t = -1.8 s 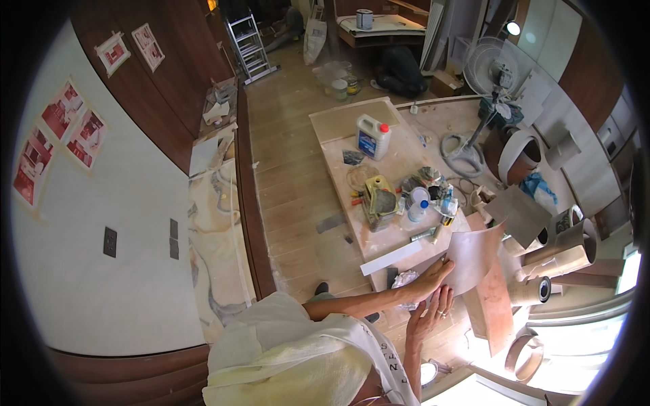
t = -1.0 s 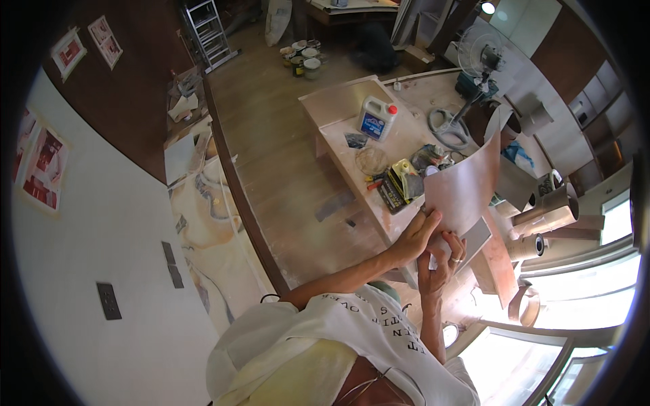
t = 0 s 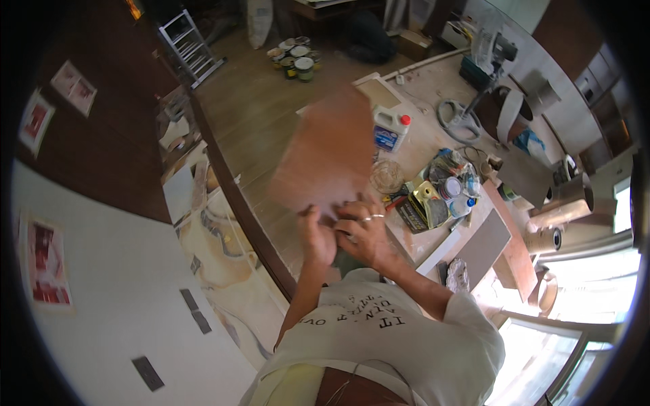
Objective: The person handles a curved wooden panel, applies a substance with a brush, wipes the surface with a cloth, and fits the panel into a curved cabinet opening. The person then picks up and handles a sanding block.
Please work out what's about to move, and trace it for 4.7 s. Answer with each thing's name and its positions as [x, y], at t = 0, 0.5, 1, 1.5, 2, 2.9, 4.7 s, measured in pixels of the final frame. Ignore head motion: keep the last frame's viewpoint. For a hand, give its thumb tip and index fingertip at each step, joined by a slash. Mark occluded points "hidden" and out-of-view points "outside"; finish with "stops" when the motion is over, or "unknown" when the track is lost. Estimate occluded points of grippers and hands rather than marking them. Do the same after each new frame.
curved brown wooden panel: [327, 152] [246, 114] [256, 80] [242, 62] [217, 58] [221, 25] [315, 52]
left hand: [312, 208]/[314, 196] [241, 146]/[248, 143] [240, 100]/[249, 95] [227, 92]/[233, 83] [209, 82]/[211, 72] [213, 41]/[214, 39] [305, 39]/[299, 45]
right hand: [341, 233]/[339, 227] [264, 163]/[266, 159] [254, 118]/[253, 112] [243, 106]/[241, 101] [226, 94]/[225, 85] [225, 48]/[224, 43] [358, 88]/[359, 91]

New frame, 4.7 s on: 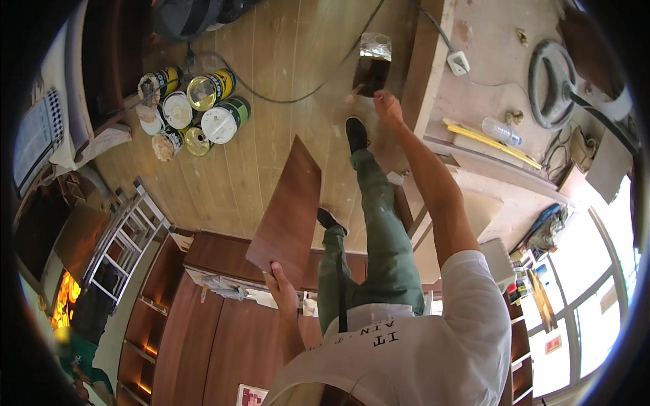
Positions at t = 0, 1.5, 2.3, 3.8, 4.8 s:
curved brown wooden panel: [290, 215] [306, 202] [301, 215] outside outside
thin long-handled brush: hidden [405, 72] [417, 69] outside outside
left hand: [273, 264]/[269, 257] [296, 255]/[301, 252] [294, 263]/[301, 259] outside outside
right hand: [374, 97]/[375, 93] [402, 74]/[403, 72] [413, 67]/[414, 71] outside outside

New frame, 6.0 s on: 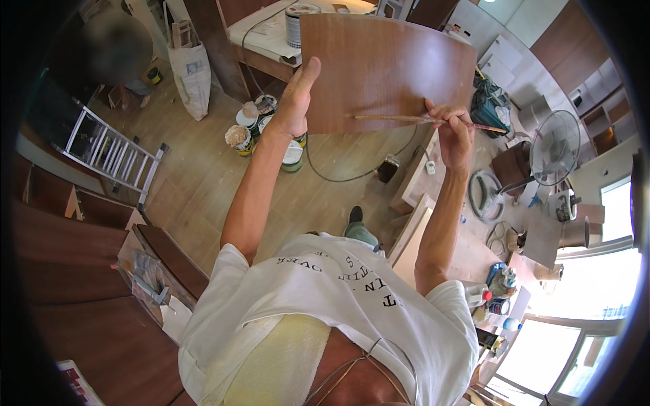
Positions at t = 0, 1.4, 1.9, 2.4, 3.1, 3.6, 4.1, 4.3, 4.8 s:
curved brown wooden panel: [386, 73] [333, 104] [340, 130] [375, 103] [422, 165] [500, 295] [518, 349] [521, 353] [517, 355]
thin long-handled brush: [429, 121] [399, 182] hidden hidden hidden hidden hidden hidden hidden
left hand: [315, 57]/[336, 58] [316, 88]/[304, 94] [326, 113]/[314, 122] [349, 97]/[351, 102] [381, 179]/[386, 148] [467, 322]/[472, 276] [488, 380]/[501, 340] [490, 387]/[504, 346] [479, 389]/[497, 347]
right hand: [453, 118]/[447, 119] [394, 176]/[393, 177] [396, 176]/[398, 180] [396, 141]/[397, 130] [384, 236]/[404, 222] [443, 331]/[466, 327] [461, 369]/[480, 368] [459, 372]/[479, 373] [452, 377]/[470, 377]

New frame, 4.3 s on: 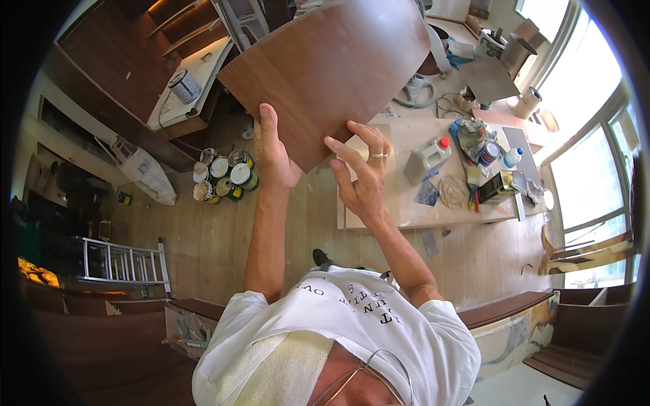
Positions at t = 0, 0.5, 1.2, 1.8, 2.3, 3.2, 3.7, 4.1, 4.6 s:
curved brown wooden panel: [327, 76] [315, 79] [320, 83] [324, 85] [330, 84] [339, 86] [353, 97] [353, 102] [355, 109]
left hand: [262, 104]/[285, 87] [254, 114]/[275, 92] [258, 120]/[281, 98] [257, 126]/[276, 100] [264, 124]/[285, 100] [276, 122]/[290, 98] [290, 124]/[306, 103] [290, 131]/[322, 111] [304, 144]/[348, 126]
right hand: [337, 159]/[338, 136] [329, 166]/[327, 145] [327, 177]/[324, 159] [343, 168]/[341, 146] [339, 177]/[335, 156] [352, 181]/[353, 165] [370, 172]/[370, 160] [350, 193]/[348, 183] [356, 195]/[359, 192]

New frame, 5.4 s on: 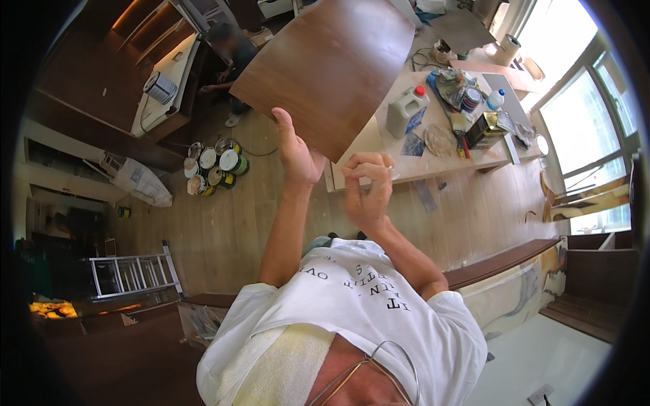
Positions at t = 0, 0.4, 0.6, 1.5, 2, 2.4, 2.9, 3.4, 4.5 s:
curved brown wooden panel: [327, 71] [332, 79] [320, 99] [463, 119] [568, 134] [584, 137] [569, 86] [555, 71] [557, 68]
crumpled stained white cloth: [520, 133] [520, 133] [520, 133] [520, 133] [520, 133] [520, 133] [520, 133] [520, 133] [564, 102]
left hand: [272, 111]/[303, 88] [277, 114]/[317, 92] [281, 139]/[312, 124] [420, 146]/[438, 115] [543, 130]/[544, 118] [562, 120]/[563, 116] [556, 77]/[553, 76] [552, 64]/[542, 61] [571, 81]/[554, 72]
right hand: [349, 169]/[353, 171] [339, 170]/[338, 164] [330, 188]/[322, 181] [463, 227]/[473, 242] [542, 243]/[546, 243] [545, 230]/[543, 234] [558, 187]/[561, 185] [531, 154]/[530, 152] [558, 95]/[554, 95]

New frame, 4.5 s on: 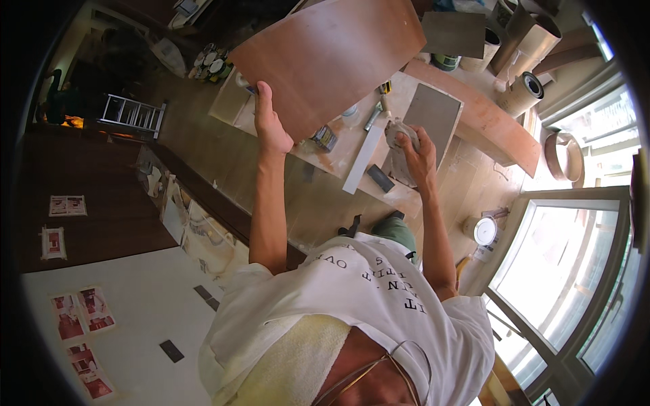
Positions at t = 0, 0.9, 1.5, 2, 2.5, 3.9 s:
curved brown wooden panel: [327, 61] [265, 90] [268, 83] [262, 82] hidden [263, 67]
crumpled stained white cloth: [401, 150] [286, 212] [297, 242] [318, 230] [330, 223] [330, 223]
left hand: [256, 84]/[275, 68] [197, 143]/[223, 102] [200, 138]/[221, 98] [192, 144]/[215, 103] unknown
right hand: [402, 133]/[405, 131] [299, 142]/[298, 131] [323, 140]/[326, 124] [340, 151]/[340, 142] [369, 135]/[376, 114] [279, 191]/[257, 169]

